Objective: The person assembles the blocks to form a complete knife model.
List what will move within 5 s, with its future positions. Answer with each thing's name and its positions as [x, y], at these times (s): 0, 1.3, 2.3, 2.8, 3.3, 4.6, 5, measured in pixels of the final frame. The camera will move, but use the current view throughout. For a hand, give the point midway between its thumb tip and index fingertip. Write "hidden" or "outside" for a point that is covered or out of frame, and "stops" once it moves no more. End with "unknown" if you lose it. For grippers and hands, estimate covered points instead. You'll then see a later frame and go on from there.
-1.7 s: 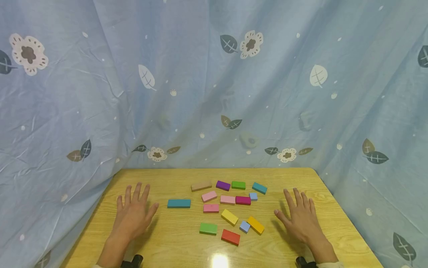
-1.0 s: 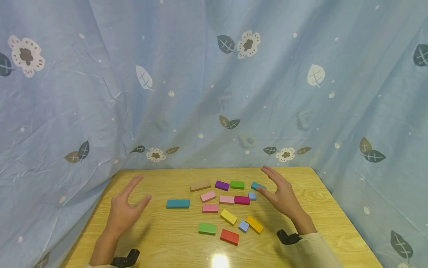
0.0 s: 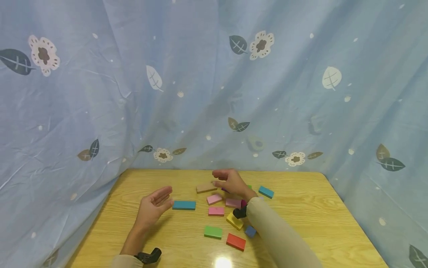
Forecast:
long teal block: [185, 205] [177, 199] [189, 206] stops
long natural wood block: [207, 188] [205, 193] [215, 206] [213, 205] stops
light pink block: [215, 199] [215, 199] [222, 218] stops
bright pink block: [216, 211] [216, 211] [217, 225] stops
red block: [236, 242] [236, 242] [233, 250] stops
left hand: [172, 195] [169, 200] [182, 206] [182, 204] stops
right hand: [214, 179] [211, 193] [223, 208] [221, 207] stops

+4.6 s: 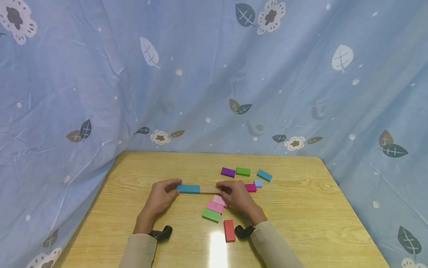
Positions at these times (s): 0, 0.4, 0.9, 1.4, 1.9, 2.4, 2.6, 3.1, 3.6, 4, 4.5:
purple block: [228, 172] [228, 172] [228, 172] [228, 172] [229, 173] [228, 176] [230, 183] [231, 189] stops
right hand: [218, 191] [218, 191] [219, 191] [238, 176] [236, 174] [234, 175] [235, 182] [236, 190] stops

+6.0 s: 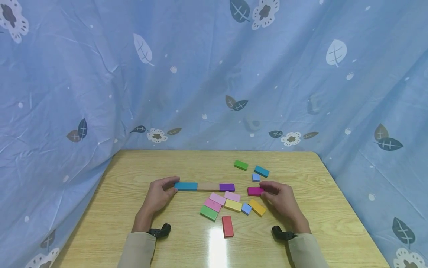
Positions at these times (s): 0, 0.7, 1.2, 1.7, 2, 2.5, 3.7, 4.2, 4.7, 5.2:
magenta block: [255, 191] [244, 186] stops
orange block: [257, 207] [257, 207] [257, 207] [257, 207] [257, 207] [257, 207] [258, 208] [263, 204] [264, 188] [259, 188]
right hand: [262, 190] [250, 186] [247, 187] [247, 187] [248, 186] [266, 194] [264, 212] [271, 205] [272, 188] [266, 186]

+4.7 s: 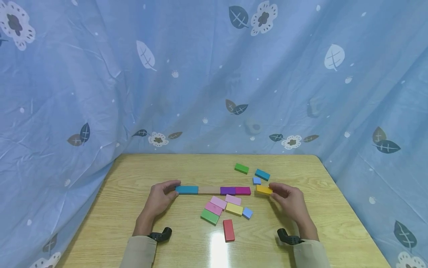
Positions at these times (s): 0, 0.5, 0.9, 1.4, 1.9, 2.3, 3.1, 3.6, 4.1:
right hand: [272, 191] [267, 189] [265, 189] [264, 189] [264, 189] [265, 190] [263, 190] [235, 204] [230, 210]

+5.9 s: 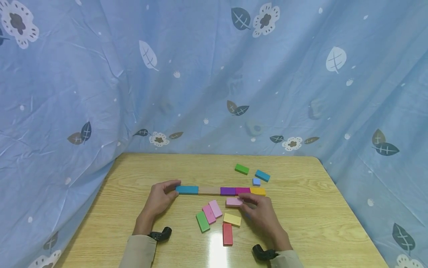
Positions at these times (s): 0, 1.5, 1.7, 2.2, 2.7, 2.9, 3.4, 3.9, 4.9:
yellow block: [232, 220] [232, 220] [232, 220] [232, 220] [232, 220] [232, 220] [232, 220] [235, 225] [225, 201]
right hand: [240, 203] [234, 202] [234, 202] [234, 201] [241, 204] [246, 211] [246, 220] [241, 222] [230, 200]

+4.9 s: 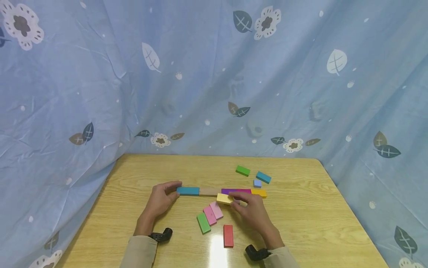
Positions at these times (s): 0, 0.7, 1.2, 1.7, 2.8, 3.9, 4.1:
yellow block: [225, 199] [216, 196] stops
right hand: [231, 201] [221, 198] [219, 201] [219, 201] [219, 202] [220, 217] [222, 216]

